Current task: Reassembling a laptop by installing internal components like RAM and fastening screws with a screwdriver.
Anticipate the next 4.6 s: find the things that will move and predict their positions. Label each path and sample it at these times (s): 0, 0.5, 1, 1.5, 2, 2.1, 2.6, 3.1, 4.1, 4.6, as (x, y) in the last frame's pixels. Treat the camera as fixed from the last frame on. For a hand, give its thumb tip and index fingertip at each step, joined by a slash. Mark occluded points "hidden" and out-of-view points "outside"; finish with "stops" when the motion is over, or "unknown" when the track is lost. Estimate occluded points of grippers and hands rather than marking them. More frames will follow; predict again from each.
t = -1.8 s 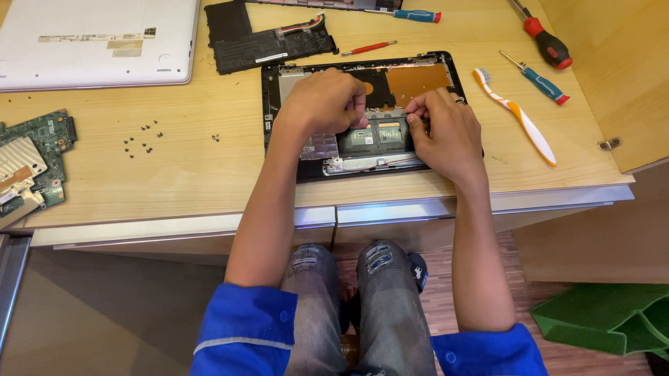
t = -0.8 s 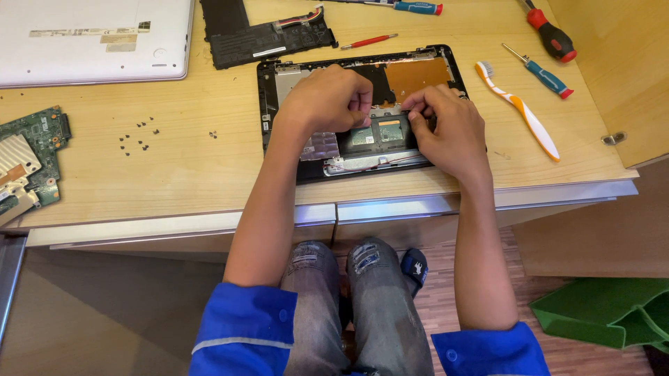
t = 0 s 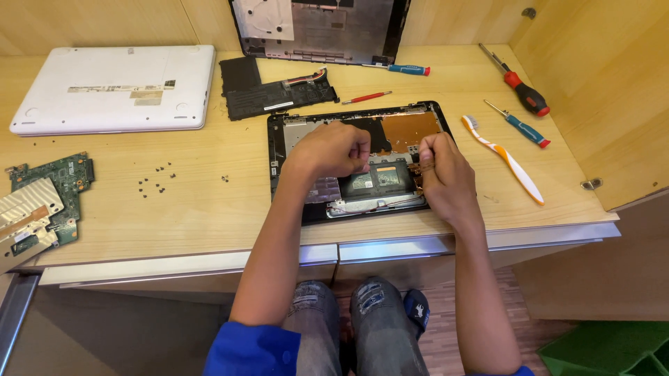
right hand: (429, 147)/(422, 159) (439, 133)/(432, 155) (405, 162)/(399, 151) (403, 162)/(401, 146) (400, 168)/(398, 148) (401, 169)/(398, 149) (399, 172)/(397, 154) (400, 169)/(399, 162) (406, 169)/(401, 167) (411, 167)/(403, 166)

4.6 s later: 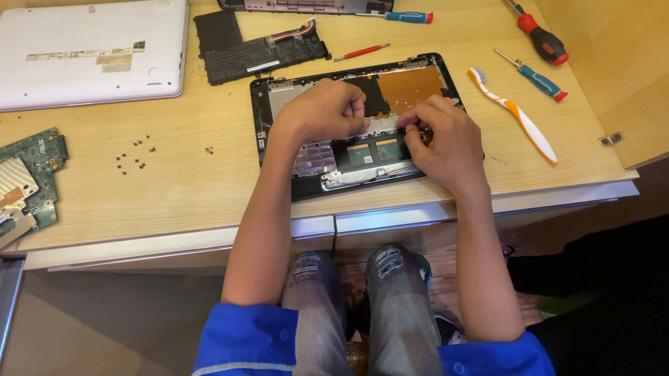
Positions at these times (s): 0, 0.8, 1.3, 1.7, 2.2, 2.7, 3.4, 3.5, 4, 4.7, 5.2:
thin silver metal bracket: (384, 127) (368, 131) stops
left hand: (359, 124)/(355, 123) (343, 109)/(342, 85) (360, 113)/(346, 86) (368, 110)/(345, 85) (369, 103)/(343, 84) (362, 127)/(345, 85) (362, 142)/(352, 86) (357, 137)/(348, 93) (175, 146)/(181, 149) (132, 135)/(140, 136) (158, 152)/(128, 138)
right hand: (410, 129)/(402, 128) (405, 128)/(383, 103) (401, 126)/(380, 111) (402, 127)/(380, 110) (402, 127)/(381, 107) (419, 122)/(402, 96) (424, 114)/(415, 94) (427, 112)/(417, 94) (424, 108)/(415, 98) stops

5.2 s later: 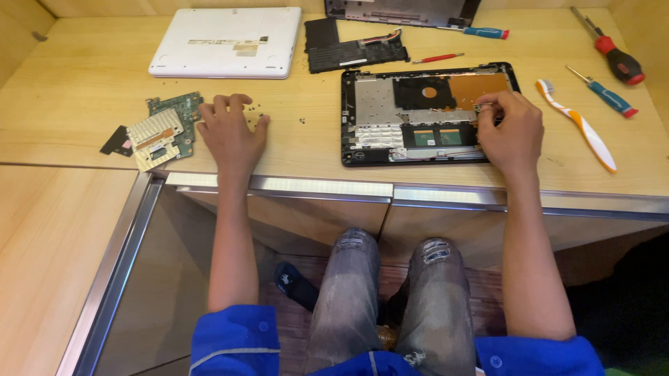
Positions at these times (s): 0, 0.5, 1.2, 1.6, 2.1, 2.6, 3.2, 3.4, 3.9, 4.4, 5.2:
teal precision screwdriver with red cap: (601, 91) (601, 91) (563, 47) (454, 39) (459, 32) (454, 38) (451, 41) (445, 41) (440, 41) (445, 42) (439, 50)
tiny black screw: hidden hidden hidden hidden (415, 12) (408, 25) (410, 27) (405, 27) (402, 20) (404, 28) (412, 73)
left hand: (265, 119)/(248, 105) (253, 104)/(244, 104) (300, 124)/(298, 123) (303, 110)/(302, 112) (404, 11)/(412, 12) (399, 16)/(405, 17) (405, 21)/(410, 22) (399, 24)/(407, 24) (396, 19)/(406, 19) (402, 25)/(406, 29) (425, 47)/(420, 43)
right hand: (488, 107)/(480, 104) (551, 89)/(544, 78) (563, 60)/(577, 47) (460, 47)/(465, 34) (469, 44)/(467, 29) (467, 46)/(463, 33) (463, 48)/(457, 39) (458, 50)/(453, 42) (452, 51)/(448, 39) (462, 51)/(455, 41) (453, 57)/(449, 42)

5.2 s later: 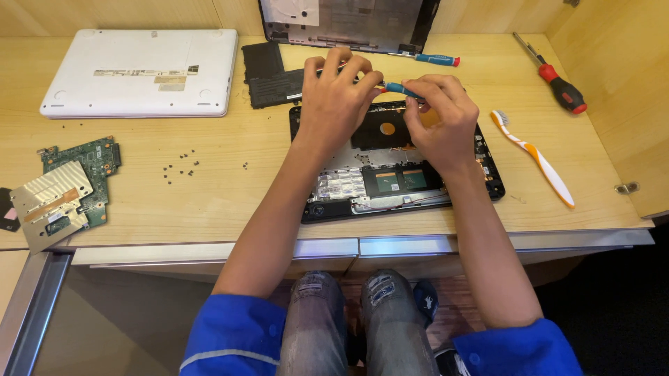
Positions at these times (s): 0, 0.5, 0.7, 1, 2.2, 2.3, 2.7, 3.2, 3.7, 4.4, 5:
teal precision screwdriver with red cap: (397, 89) (433, 81) (407, 103) (389, 113) (381, 125) (379, 130) (377, 129) (376, 129) (376, 130) (374, 130) (372, 125)
tiny black screw: (370, 112) (379, 146) (382, 159) (370, 162) (367, 161) (366, 163) (366, 165) (366, 161) hidden hidden hidden
left hand: (381, 81)/(375, 78) (416, 112)/(399, 106) (388, 80)/(383, 90) (390, 83)/(385, 90) (391, 78)/(386, 84) (391, 82)/(391, 84) (394, 104)/(384, 103) (390, 100)/(405, 101) (384, 109)/(400, 108) (381, 112)/(397, 111) (380, 105)/(396, 96)
right hand: (412, 94)/(407, 80) (433, 79)/(444, 60) (406, 101)/(408, 81) (387, 116)/(388, 92) (379, 132)/(384, 109) (375, 136)/(382, 112) (366, 139)/(388, 125) (369, 135)/(381, 120) (359, 137)/(364, 106) (360, 143)/(367, 105) (360, 138)/(364, 125)

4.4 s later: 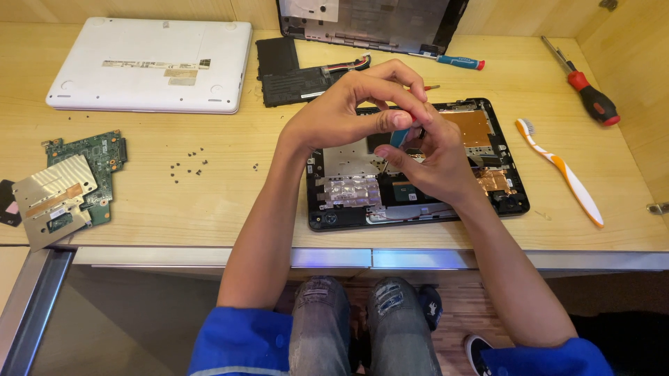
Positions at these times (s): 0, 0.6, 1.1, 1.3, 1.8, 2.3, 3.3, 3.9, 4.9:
left hand: (409, 122)/(427, 121) (408, 113)/(425, 104) (417, 117)/(435, 107) (413, 113)/(432, 105) (408, 114)/(433, 111) (400, 110)/(428, 117) (405, 115)/(435, 123) (408, 116)/(431, 129) (405, 119)/(425, 130)
right hand: (379, 151)/(390, 111) (381, 145)/(385, 132) (369, 150)/(402, 129) (391, 136)/(398, 126) (392, 144)/(387, 132) (382, 142)/(403, 125) (390, 145)/(402, 124) (391, 146)/(402, 135) (383, 151)/(387, 138)

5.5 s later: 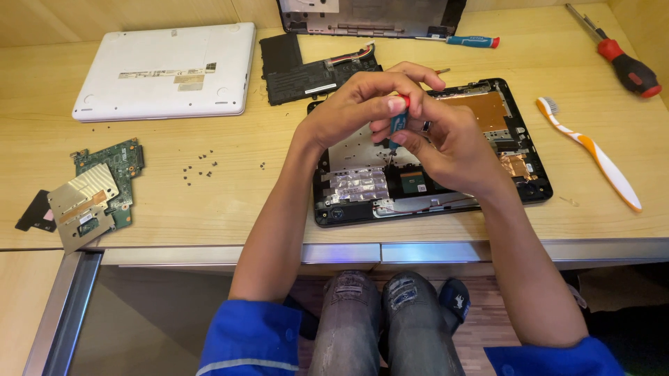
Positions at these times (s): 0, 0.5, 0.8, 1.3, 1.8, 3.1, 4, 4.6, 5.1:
teal precision screwdriver with red cap: (397, 128) (397, 134) (396, 132) (394, 134) (398, 134) (410, 139) (398, 131) (402, 129) (399, 123)
left hand: (404, 104)/(418, 117) (404, 110)/(413, 124) (406, 109)/(410, 125) (406, 107)/(409, 123) (403, 114)/(414, 124) (423, 124)/(441, 133) (408, 113)/(426, 122) (409, 109)/(433, 119) (351, 100)/(382, 89)
right hand: (390, 133)/(382, 123) (384, 144)/(389, 125) (375, 148)/(399, 118) (379, 149)/(389, 127) (386, 135)/(392, 135) (371, 133)/(408, 122) (373, 137)/(407, 130) (378, 133)/(398, 119) (387, 126)/(403, 111)

